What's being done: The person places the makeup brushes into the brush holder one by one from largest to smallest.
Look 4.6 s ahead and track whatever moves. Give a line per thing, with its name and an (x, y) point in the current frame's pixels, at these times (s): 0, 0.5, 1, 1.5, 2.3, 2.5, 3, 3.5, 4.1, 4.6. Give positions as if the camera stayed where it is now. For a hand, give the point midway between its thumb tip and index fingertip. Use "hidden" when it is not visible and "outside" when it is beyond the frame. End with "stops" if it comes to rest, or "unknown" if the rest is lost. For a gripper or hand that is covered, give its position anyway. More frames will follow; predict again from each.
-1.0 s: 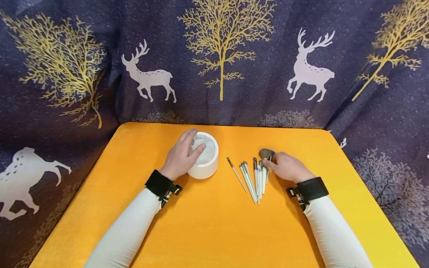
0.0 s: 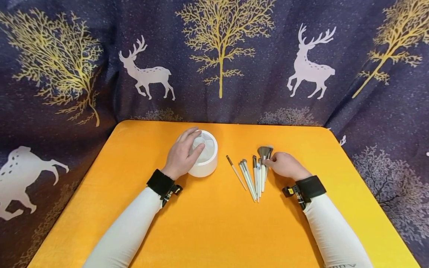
large fan makeup brush: (263, 166) (263, 166) (262, 166) (263, 165) (260, 152) (257, 149) (248, 139) (239, 136) (235, 137) (233, 132)
right hand: (270, 165) (265, 167) (263, 167) (264, 164) (261, 150) (258, 146) (249, 136) (240, 133) (236, 134) (234, 130)

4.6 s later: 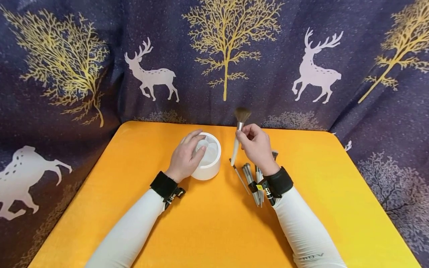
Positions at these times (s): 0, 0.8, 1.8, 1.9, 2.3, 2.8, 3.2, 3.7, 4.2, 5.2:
large fan makeup brush: (238, 136) (234, 130) (219, 142) stops
right hand: (239, 133) (235, 132) (222, 140) (223, 139) (228, 136) (239, 134) (249, 135) (261, 142) (270, 151) (272, 159)

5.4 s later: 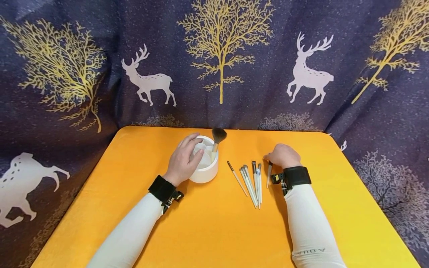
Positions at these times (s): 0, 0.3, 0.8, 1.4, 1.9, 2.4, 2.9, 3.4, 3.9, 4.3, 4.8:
medium round makeup brush with black ferrule: (269, 170) (269, 170) (269, 170) (270, 166) (269, 160) (264, 151) (259, 143) (251, 138) (243, 132) (238, 133) (234, 134)
right hand: (269, 161) (269, 162) (269, 167) (268, 165) (268, 158) (266, 147) (261, 135) (253, 131) (246, 130) (241, 131) (236, 133)

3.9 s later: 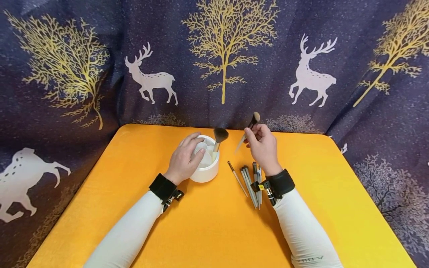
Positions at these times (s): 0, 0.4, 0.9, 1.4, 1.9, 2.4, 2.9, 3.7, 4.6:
medium round makeup brush with black ferrule: (246, 132) (241, 133) (236, 134) (231, 137) (228, 138) (226, 141) (217, 155) stops
right hand: (248, 131) (243, 131) (239, 133) (233, 137) (230, 140) (227, 141) (226, 135) (239, 131) (249, 133)

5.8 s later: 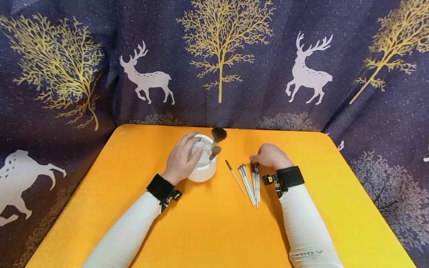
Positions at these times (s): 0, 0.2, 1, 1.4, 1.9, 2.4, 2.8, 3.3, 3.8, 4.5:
small flat makeup brush with black ferrule: (254, 179) (254, 179) (254, 179) (253, 176) (253, 169) (251, 161) (250, 154) (249, 146) (246, 139) (241, 137)
right hand: (256, 160) (256, 163) (252, 170) (252, 168) (250, 162) (248, 153) (248, 145) (248, 137) (247, 132) (244, 131)

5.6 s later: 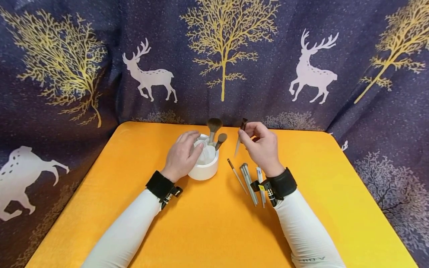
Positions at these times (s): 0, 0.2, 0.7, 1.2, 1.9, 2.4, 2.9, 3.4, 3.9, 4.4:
small flat makeup brush with black ferrule: (240, 136) (238, 138) (232, 138) (224, 140) (215, 149) stops
right hand: (242, 131) (240, 132) (235, 134) (226, 138) (224, 137) (245, 127) (256, 125) (257, 128) (257, 136) (259, 153)

